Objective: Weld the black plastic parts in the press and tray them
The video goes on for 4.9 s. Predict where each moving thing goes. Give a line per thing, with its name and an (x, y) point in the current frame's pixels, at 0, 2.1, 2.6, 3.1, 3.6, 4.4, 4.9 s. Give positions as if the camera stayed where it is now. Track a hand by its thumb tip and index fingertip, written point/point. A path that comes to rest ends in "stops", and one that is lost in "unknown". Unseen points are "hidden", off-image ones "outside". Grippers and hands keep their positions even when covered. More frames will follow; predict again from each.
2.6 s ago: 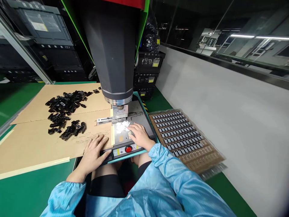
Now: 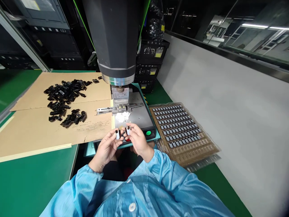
black and white plastic part: (118, 134) hidden hidden hidden (199, 134) stops
black and white plastic part: (128, 130) hidden hidden hidden (201, 133) stops
right hand: (128, 130)/(126, 124) (203, 140)/(205, 138) (205, 140)/(204, 136) (189, 121)/(189, 121) (120, 119)/(116, 115) (124, 118)/(120, 114) (121, 119)/(119, 114)

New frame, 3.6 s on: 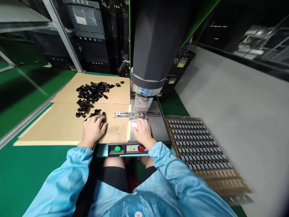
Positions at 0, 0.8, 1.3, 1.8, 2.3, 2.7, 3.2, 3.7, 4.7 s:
small white plastic piece: hidden hidden hidden (130, 125) (132, 125) (136, 116) hidden hidden hidden
small white plastic piece: hidden hidden hidden (133, 125) (147, 119) (142, 116) hidden hidden hidden
left hand: (107, 124)/(105, 118) (133, 127)/(134, 126) (133, 127)/(131, 127) (131, 126)/(131, 126) (132, 128)/(133, 127) (137, 117)/(136, 118) (141, 121)/(141, 116) (98, 123)/(97, 120) (103, 125)/(104, 122)
right hand: (136, 128)/(134, 123) (140, 128)/(137, 122) (137, 128)/(136, 122) (133, 125)/(133, 124) (149, 120)/(147, 119) (143, 117)/(141, 115) (143, 121)/(140, 114) (112, 121)/(107, 117) (113, 131)/(109, 129)

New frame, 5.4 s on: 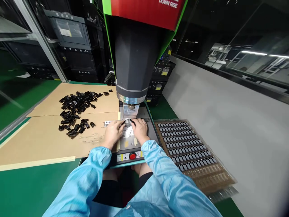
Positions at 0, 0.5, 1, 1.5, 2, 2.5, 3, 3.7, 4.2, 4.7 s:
black plastic part: (123, 122) (127, 121) (127, 121) (127, 121) (127, 122) (126, 123) (126, 121) (127, 143) (125, 146) (124, 149)
black plastic part: (132, 121) (130, 121) (131, 120) (131, 121) (131, 122) (131, 123) (134, 121) (133, 145) (134, 148) (136, 151)
small white plastic piece: hidden hidden hidden hidden hidden hidden hidden (129, 146) (127, 149) (124, 152)
left hand: (124, 125)/(123, 122) (125, 128)/(123, 120) (106, 157)/(110, 142) (118, 139)/(116, 133) (119, 137)/(117, 134) (129, 124)/(124, 118) (129, 123)/(127, 121) (128, 150)/(126, 143) (128, 152)/(127, 145) (125, 151)/(128, 146)
right hand: (132, 123)/(132, 120) (135, 128)/(134, 120) (156, 152)/(151, 140) (142, 135)/(141, 128) (140, 132)/(139, 127) (130, 123)/(133, 117) (132, 124)/(132, 119) (130, 149)/(132, 141) (133, 148)/(134, 141) (136, 149)/(134, 142)

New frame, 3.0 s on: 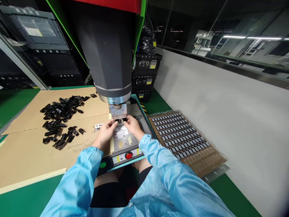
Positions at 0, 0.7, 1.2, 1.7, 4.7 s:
black plastic part: (116, 121) (121, 143) (119, 145) (118, 148) (208, 151)
black plastic part: (125, 120) (124, 144) (125, 146) (127, 149) (211, 149)
small white plastic piece: hidden (122, 146) (119, 149) (117, 153) hidden
left hand: (119, 122)/(118, 120) (120, 150)/(119, 143) (120, 152)/(119, 146) (117, 152)/(120, 146) (96, 153)/(90, 152)
right hand: (124, 122)/(123, 118) (123, 148)/(124, 141) (125, 148)/(126, 140) (128, 149)/(126, 142) (179, 134)/(176, 131)

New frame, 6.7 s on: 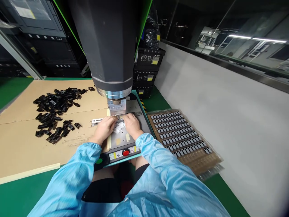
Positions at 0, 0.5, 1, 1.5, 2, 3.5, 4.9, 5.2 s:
black plastic part: hidden hidden (69, 126) (83, 128) (88, 131) (117, 117) stops
black plastic part: (78, 125) (78, 125) (76, 124) (94, 125) (138, 130) (121, 117) stops
left hand: (115, 122)/(118, 121) (116, 127)/(119, 120) (69, 129)/(71, 121) (82, 125)/(85, 127) (87, 134)/(90, 132) (98, 156)/(99, 140) (119, 146)/(120, 135) (119, 145)/(119, 135)
right hand: (125, 119)/(122, 117) (124, 124)/(120, 116) (79, 129)/(78, 121) (95, 127)/(88, 119) (140, 132)/(137, 130) (149, 144)/(144, 134) (129, 134)/(127, 126) (128, 134)/(125, 127)

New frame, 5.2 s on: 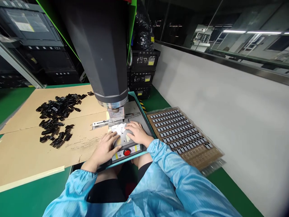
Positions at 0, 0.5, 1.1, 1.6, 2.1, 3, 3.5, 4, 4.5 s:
black plastic part: (116, 119) (116, 119) (113, 118) (118, 144) (114, 154) (117, 151) stops
black plastic part: (120, 118) (120, 118) (122, 116) (123, 144) (126, 149) (128, 150) stops
small white plastic piece: hidden hidden hidden (118, 147) (115, 156) (119, 150) (120, 150) (114, 153) (115, 154)
small white plastic piece: hidden hidden hidden (123, 147) hidden hidden hidden (128, 152) (129, 153)
left hand: (119, 145)/(119, 136) (115, 126)/(113, 121) (117, 118)/(116, 118) (116, 147)/(114, 143) (112, 154)/(115, 149) (118, 158)/(116, 148) (118, 156)/(117, 148) (112, 152)/(113, 147) (113, 153)/(114, 148)
right hand: (128, 134)/(124, 128) (126, 128)/(123, 123) (121, 118)/(120, 117) (123, 146)/(122, 140) (125, 152)/(122, 145) (122, 151)/(122, 150) (122, 152)/(123, 147) (128, 153)/(125, 147) (128, 150)/(127, 147)

